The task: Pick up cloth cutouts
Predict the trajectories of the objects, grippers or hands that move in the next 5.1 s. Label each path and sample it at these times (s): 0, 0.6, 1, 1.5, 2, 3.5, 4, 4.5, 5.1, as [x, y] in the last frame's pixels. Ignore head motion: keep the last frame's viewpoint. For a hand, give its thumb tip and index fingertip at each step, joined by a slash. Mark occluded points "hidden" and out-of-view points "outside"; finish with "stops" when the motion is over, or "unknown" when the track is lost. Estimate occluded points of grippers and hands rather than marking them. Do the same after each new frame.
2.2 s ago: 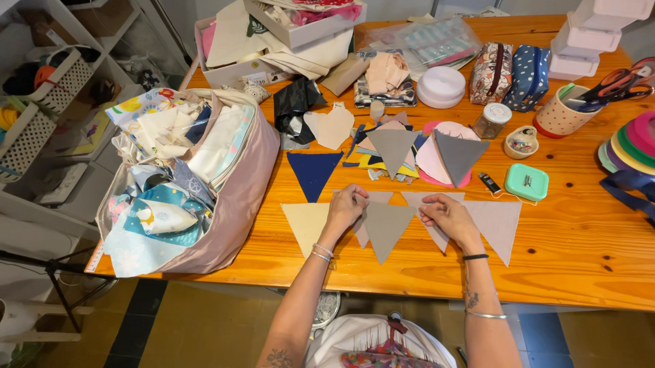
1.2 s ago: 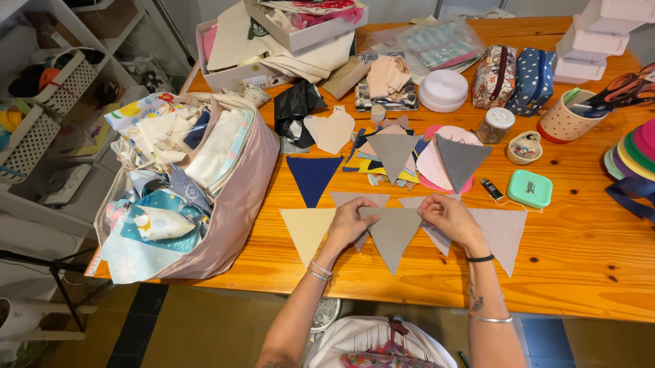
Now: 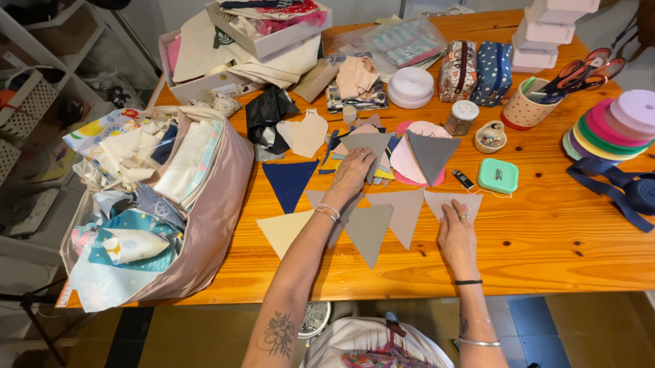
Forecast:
grey cloth triangle: [368, 146] [416, 188] [438, 217] [434, 227] stops
peach pink cloth triangle: [365, 130] [365, 130] [365, 130] [365, 130] [365, 130] [364, 141] [359, 142] [378, 161] [367, 191]
left hand: [357, 170]/[375, 155] [427, 239]/[428, 217] [426, 206]/[424, 190] [416, 209]/[416, 202] [412, 222]/[415, 216] [383, 163]/[381, 164] [371, 151]/[374, 151] [373, 179]/[379, 178] [361, 183]/[359, 177]
right hand: [444, 217]/[443, 205] [424, 179]/[421, 176] [443, 207]/[440, 197] [443, 221]/[458, 206] [448, 217]/[456, 206] [433, 170]/[443, 152] [395, 164]/[392, 154] [388, 155]/[384, 149] [382, 179]/[378, 168]

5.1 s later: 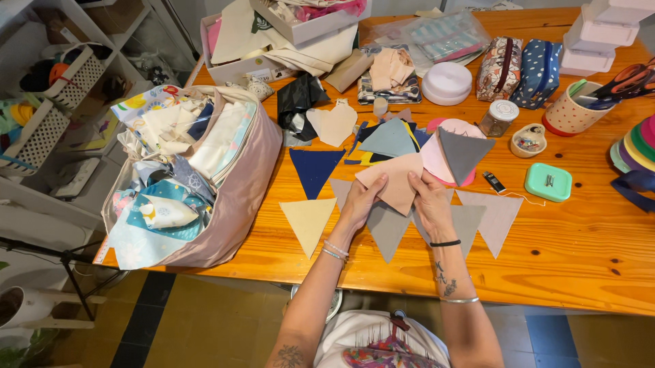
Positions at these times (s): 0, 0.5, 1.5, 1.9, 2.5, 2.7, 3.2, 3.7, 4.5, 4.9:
peach pink cloth triangle: [395, 180] [361, 209] [328, 233] [320, 231] [318, 225] stops
light blue cloth triangle: [389, 139] [389, 139] [389, 139] [389, 139] [380, 137] [381, 136] [382, 135] [383, 134] [429, 183] [440, 192]
left hand: [389, 174]/[386, 168] [366, 192]/[361, 189] [326, 218]/[318, 218] [319, 222]/[309, 206] [358, 203]/[354, 194] [376, 194]/[372, 186] [391, 176]/[392, 173] [389, 163]/[387, 157] [431, 191]/[420, 176] [436, 210]/[430, 187]
right hand: [410, 171]/[407, 161] [384, 197]/[388, 189] [357, 218]/[354, 209] [380, 174]/[378, 168] [394, 153]/[392, 147] [394, 149]/[394, 150] [392, 155]/[393, 148] [396, 144]/[394, 145] [445, 170]/[450, 159] [449, 180]/[461, 180]

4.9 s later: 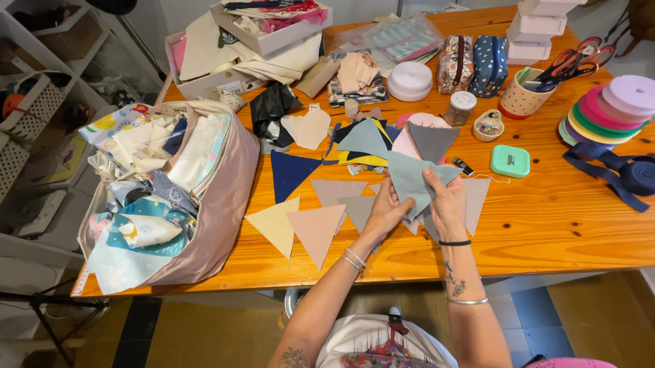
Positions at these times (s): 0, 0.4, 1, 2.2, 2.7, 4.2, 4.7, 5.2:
peach pink cloth triangle: [317, 230] [317, 230] [317, 230] [317, 230] [317, 230] [328, 217] [321, 228] [291, 199]
light blue cloth triangle: [418, 180] [416, 202] [434, 227] [460, 214] [459, 227] stops
light blue cloth triangle: [364, 139] [364, 139] [364, 139] [359, 146] [381, 231] [356, 241] stops
left hand: [416, 199]/[407, 179] [412, 209]/[405, 190] [386, 189]/[385, 177] [350, 144]/[352, 140] [378, 253]/[389, 252] [317, 223]/[318, 206] [319, 221]/[313, 213] [277, 188]/[277, 191]
right hand: [424, 169]/[436, 168] [421, 188]/[434, 186] [433, 213]/[447, 197] [467, 196]/[469, 192] [469, 207]/[474, 217] [393, 222]/[389, 215] [362, 244]/[360, 237] [354, 240]/[352, 236]

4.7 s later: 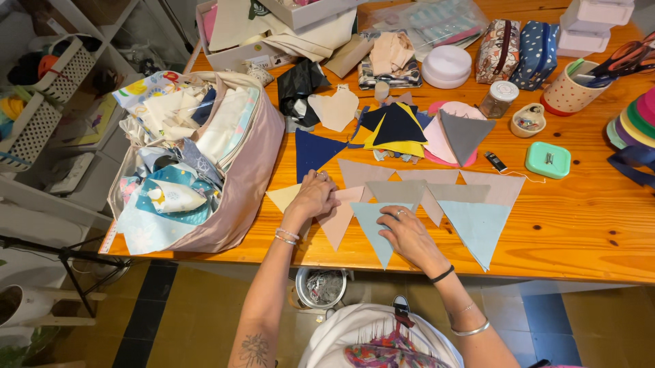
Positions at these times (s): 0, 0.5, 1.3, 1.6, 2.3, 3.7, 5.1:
peach pink cloth triangle: [340, 212] [313, 180] [309, 146] stops
dark navy cloth triangle: [398, 126] [398, 126] [402, 116] [395, 99] [386, 118] [309, 195] [292, 208]
yellow cloth triangle: [401, 147] [401, 147] [401, 147] [401, 147] [403, 132] [377, 148] [328, 216]
left hand: [338, 204]/[333, 196] [300, 167]/[300, 171] [404, 140]/[406, 125] [396, 109]/[396, 111] [393, 135]/[392, 125] [322, 185]/[322, 180] [325, 201]/[321, 203]
right hand: [381, 231]/[379, 224] [373, 226]/[371, 222] [396, 168]/[393, 166] [408, 155]/[403, 147] [384, 155]/[401, 117] [389, 146]/[382, 135] [340, 201]/[333, 183]

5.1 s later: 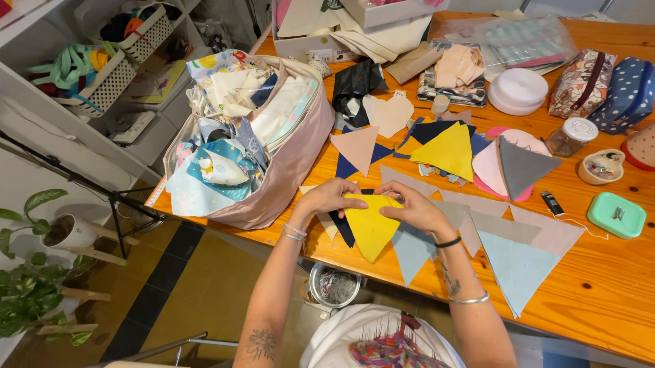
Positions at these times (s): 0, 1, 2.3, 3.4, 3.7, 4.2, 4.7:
yellow cloth triangle: [372, 223] [384, 211] stops
yellow cloth triangle: [447, 150] [450, 140] [345, 231] [342, 217] stops
left hand: [365, 206]/[360, 207] [417, 178]/[415, 176] [349, 225]/[351, 214] [388, 172]/[389, 163] [418, 168]/[420, 162] [428, 135]/[421, 143] [417, 132]/[414, 124]
right hand: [380, 209]/[377, 190] [432, 160]/[436, 149] [348, 238]/[349, 235] [442, 154]/[444, 153] [446, 156]/[447, 153] [432, 163]/[433, 161] [447, 157]/[453, 146]

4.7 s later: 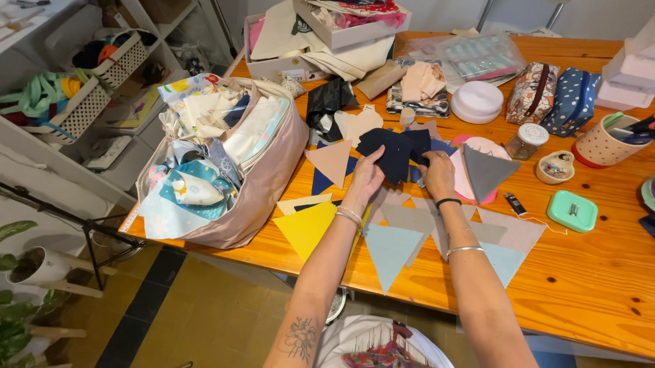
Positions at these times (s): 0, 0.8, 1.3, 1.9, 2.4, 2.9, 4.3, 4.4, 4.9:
peach pink cloth triangle: [332, 160] [332, 160] [332, 160] [332, 160] [332, 160] [332, 160] [335, 148] [338, 145] [329, 153]
bunch of dark navy cloth triangles: [392, 150] [392, 151] [384, 160] [328, 204] [309, 222] [327, 206] stops
mustard orange cloth triangle: hidden hidden [397, 147] [397, 147] [397, 147] [397, 139] [413, 156] [412, 156] [403, 158]
left hand: [387, 143]/[384, 136] [389, 142]/[385, 139] [375, 150]/[377, 171] [326, 195]/[326, 185] [300, 205]/[291, 191] [362, 171]/[359, 161] [323, 145]/[323, 142] [323, 141]/[322, 138] [364, 145]/[365, 135]
right hand: [419, 166]/[423, 155] [398, 159]/[399, 145] [382, 158]/[388, 149] [345, 191]/[344, 185] [367, 180]/[368, 168] [400, 151]/[401, 149] [423, 151]/[421, 144] [421, 152]/[418, 146] [412, 151]/[405, 146]

